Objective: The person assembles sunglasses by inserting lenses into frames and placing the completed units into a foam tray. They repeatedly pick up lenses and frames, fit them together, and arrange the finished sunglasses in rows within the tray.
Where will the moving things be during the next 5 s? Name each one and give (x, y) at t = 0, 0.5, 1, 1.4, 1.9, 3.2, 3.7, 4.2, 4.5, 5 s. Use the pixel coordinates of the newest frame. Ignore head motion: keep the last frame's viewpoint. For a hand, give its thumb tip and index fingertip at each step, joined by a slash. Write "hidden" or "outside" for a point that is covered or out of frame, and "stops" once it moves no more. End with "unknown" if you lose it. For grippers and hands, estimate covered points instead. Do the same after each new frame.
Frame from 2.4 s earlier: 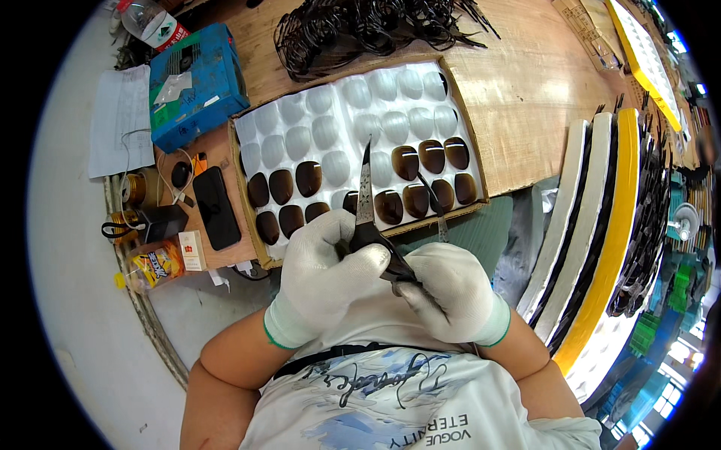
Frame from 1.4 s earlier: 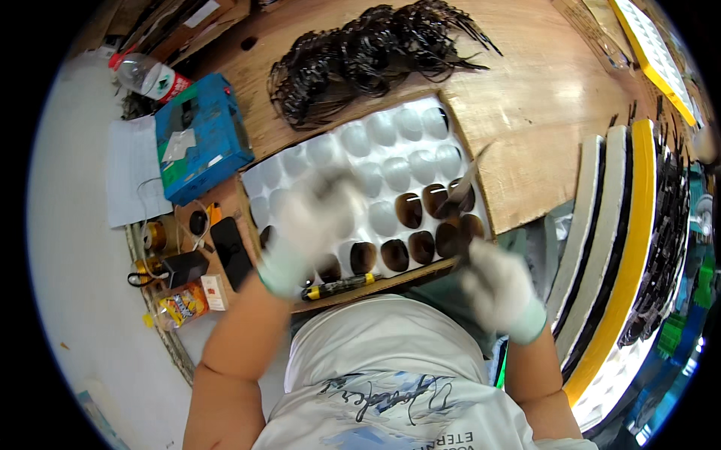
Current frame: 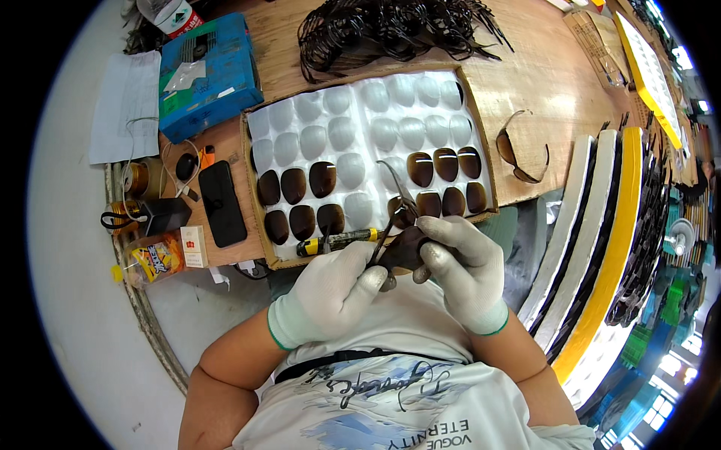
brown sunglasses frame: (394, 245) (390, 256) (391, 262) (382, 265) (423, 273) (482, 220) (433, 248) (436, 248) (433, 251) (425, 254)
brown tinted lens: (406, 249) (395, 257) (396, 262) (387, 261) (435, 285) hidden hidden hidden hidden hidden
brown tinted lens: (401, 211) (401, 211) (401, 211) (401, 211) (401, 211) (417, 225) (442, 246) (445, 249) (443, 254) (432, 258)
left hand: (376, 272)/(384, 260) (362, 272)/(380, 267) (370, 278)/(368, 279) (387, 291)/(382, 256) (394, 204)/(388, 192) (416, 235)/(401, 215) (416, 235)/(424, 237) (419, 243)/(417, 243) (414, 254)/(410, 252) (416, 248)/(413, 243)
right hand: (426, 251)/(416, 228) (425, 250)/(408, 263) (418, 260)/(409, 277) (398, 285)/(395, 268) (462, 292)/(461, 285) (476, 251)/(475, 223) (446, 276)/(428, 264) (453, 273)/(436, 271) (450, 273)/(432, 277) (430, 288)/(431, 275)

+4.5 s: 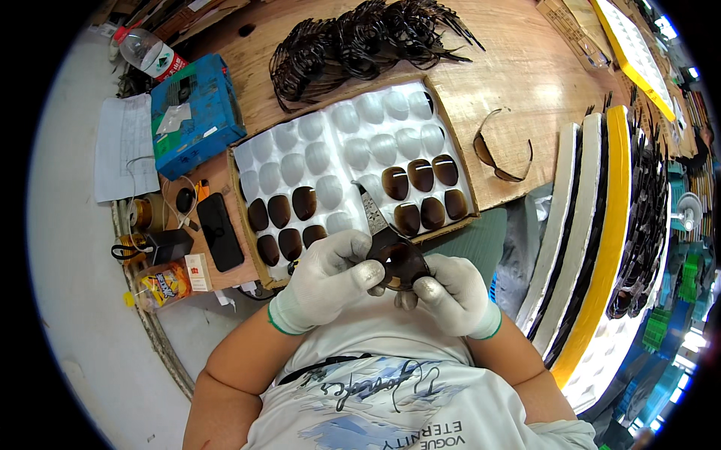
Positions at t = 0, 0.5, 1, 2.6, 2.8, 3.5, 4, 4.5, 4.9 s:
brown sunglasses frame: (400, 262) (395, 266) (399, 259) (497, 164) stops
brown sunglasses frame: hidden hidden hidden (270, 81) (244, 66) (373, 245) (376, 267) (383, 261) (397, 263)
brown tinted lens: (303, 202) (303, 202) (303, 202) (299, 200) (299, 202) (381, 250) (382, 268) (390, 257) (407, 258)
left hand: (377, 267)/(377, 265) (382, 261)/(382, 256) (391, 279)/(383, 258) (277, 81)/(277, 85) (262, 70)/(258, 75) (363, 275)/(368, 265) (356, 292)/(363, 287) (371, 283)/(373, 266) (396, 291)/(391, 264)
right hand: (417, 283)/(403, 287) (404, 298)/(403, 285) (403, 287)/(405, 278) (314, 223)/(317, 199) (312, 216)/(316, 195) (403, 254)/(399, 235) (403, 256)/(390, 279) (396, 279)/(394, 271) (411, 275)/(422, 227)

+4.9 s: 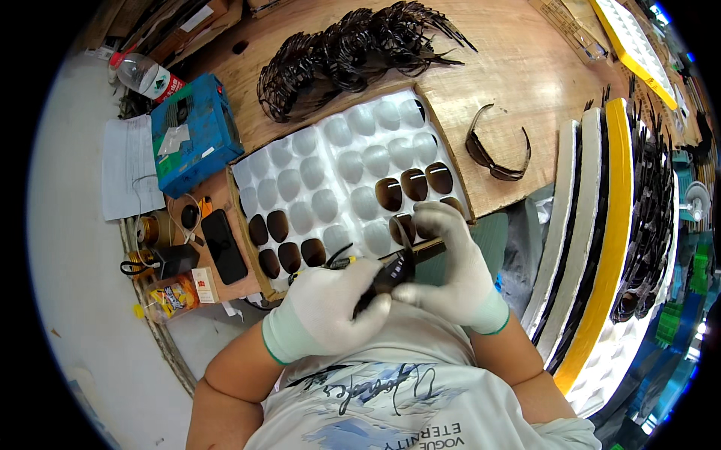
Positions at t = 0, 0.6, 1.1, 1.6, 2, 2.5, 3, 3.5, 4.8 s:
brown sunglasses: (488, 162) (488, 162) (488, 162) (488, 162) (488, 162) (488, 162) (488, 162) (481, 155) (628, 307)
brown sunglasses frame: (493, 169) (493, 169) (493, 169) (493, 169) (493, 169) (493, 169) (493, 169) (486, 161) (608, 316)
brown sunglasses frame: (385, 277) (438, 257) (414, 241) (387, 261) (388, 261) (379, 281) (387, 286) (490, 179) (572, 335)
brown tinted lens: (391, 273) (439, 271) hidden hidden hidden hidden hidden hidden hidden
brown tinted lens: (389, 193) (390, 193) (394, 246) (389, 261) (391, 262) (385, 281) (390, 286) hidden hidden
left hand: (385, 304)/(380, 277) (392, 198)/(371, 181) (388, 257)/(384, 236) (364, 270)/(376, 259) (367, 268)/(376, 258) (372, 293)/(363, 280) (372, 307)/(365, 288) (373, 268)/(372, 231) (385, 278)/(398, 253)
right hand: (399, 288)/(410, 240) (441, 288)/(440, 225) (417, 278)/(416, 252) (410, 281)/(394, 278) (403, 286)/(398, 286) (397, 305)/(395, 290) (396, 326)/(397, 301) (490, 188)/(495, 161) (569, 336)/(588, 316)

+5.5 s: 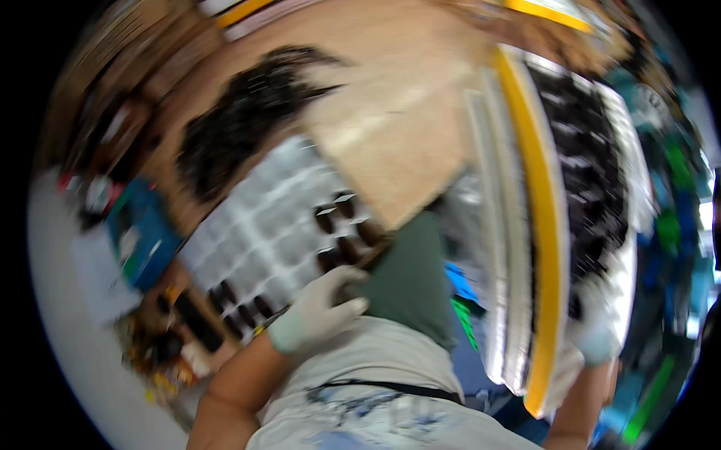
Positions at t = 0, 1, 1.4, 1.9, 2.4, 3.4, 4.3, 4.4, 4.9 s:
brown sunglasses frame: hidden (175, 266) (198, 315) (176, 335) (279, 330) (275, 335) (290, 351) (287, 350) (283, 350)
brown tinted lens: (264, 306) hidden hidden (236, 436) outside (269, 346) (287, 358) (284, 357) (285, 350)
left hand: (356, 303)/(355, 277) (182, 279)/(182, 266) (210, 342)/(206, 327) (193, 356)/(192, 346) (277, 360)/(278, 347) (281, 362)/(286, 349) (277, 370)/(287, 364) (279, 372)/(283, 360) (293, 364)/(281, 348)
right hand: (572, 315)/(576, 291) (270, 306)/(270, 300) (271, 307)/(269, 295) (271, 448)/(249, 437) outside (294, 346)/(284, 322) (302, 362)/(325, 361) (301, 366)/(316, 360) (302, 361)/(304, 347)

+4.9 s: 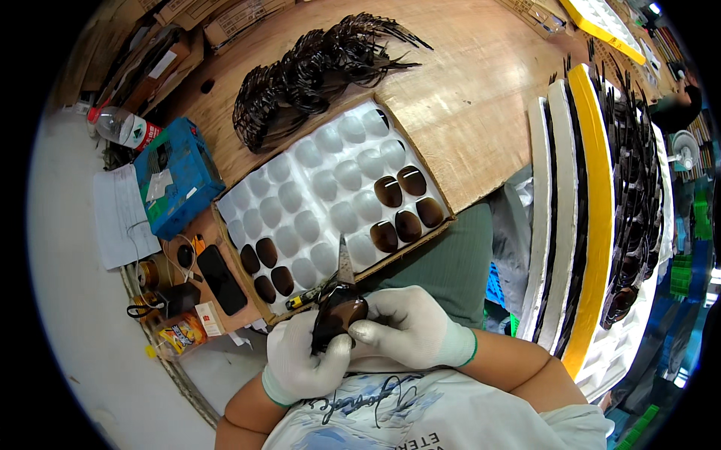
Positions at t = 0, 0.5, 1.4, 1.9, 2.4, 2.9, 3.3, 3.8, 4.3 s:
brown sunglasses frame: (336, 317) (395, 280) (375, 274) (365, 289) (362, 295) (367, 316) (358, 291) (467, 163) (464, 170)
brown tinted lens: (341, 317) (411, 293) hidden hidden hidden hidden hidden hidden hidden
brown tinted lens: (384, 236) (384, 236) (360, 287) (364, 291) (363, 300) (368, 319) (357, 293) hidden hidden
left hand: (344, 335)/(335, 315) (366, 232)/(365, 216) (349, 286)/(354, 265) (343, 300)/(355, 289) (345, 304)/(356, 295) (358, 333)/(349, 325) (359, 318)/(356, 296) (249, 127)/(238, 137) (223, 137)/(211, 141)
right hand: (356, 332)/(356, 318) (427, 308)/(433, 298) (384, 309)/(381, 296) (393, 313)/(377, 307) (389, 323)/(381, 316) (394, 329)/(384, 318) (371, 327)/(369, 308) (476, 182)/(469, 167) (287, 261)/(284, 249)

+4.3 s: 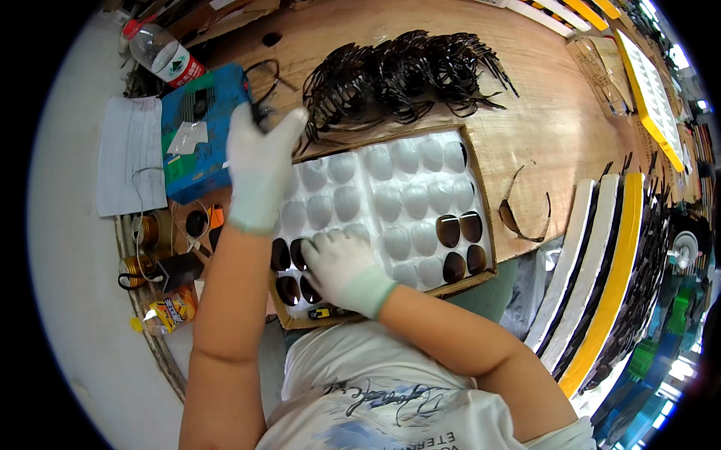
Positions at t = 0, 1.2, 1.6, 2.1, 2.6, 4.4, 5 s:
brown sunglasses frame: (265, 92) (430, 331) (423, 331) (409, 334) (477, 307) (439, 327) (443, 319)
brown tinted lens: (301, 253) (446, 342) (439, 340) (426, 341) (508, 312) hidden hidden
brown tinted lens: (447, 231) (447, 231) (447, 231) (447, 231) (447, 230) (439, 327) (442, 319)
left hand: (300, 116)/(278, 113) (415, 356)/(411, 344) (407, 354)/(400, 347) (410, 359)/(415, 331) (452, 247)/(437, 224) (427, 334)/(419, 325) (432, 341)/(427, 321)
right hand: (322, 267)/(320, 253) (459, 322)/(439, 330) (445, 330)/(432, 346) (416, 351)/(415, 342) (491, 329)/(494, 321) (450, 346)/(436, 336) (441, 337)/(434, 303)

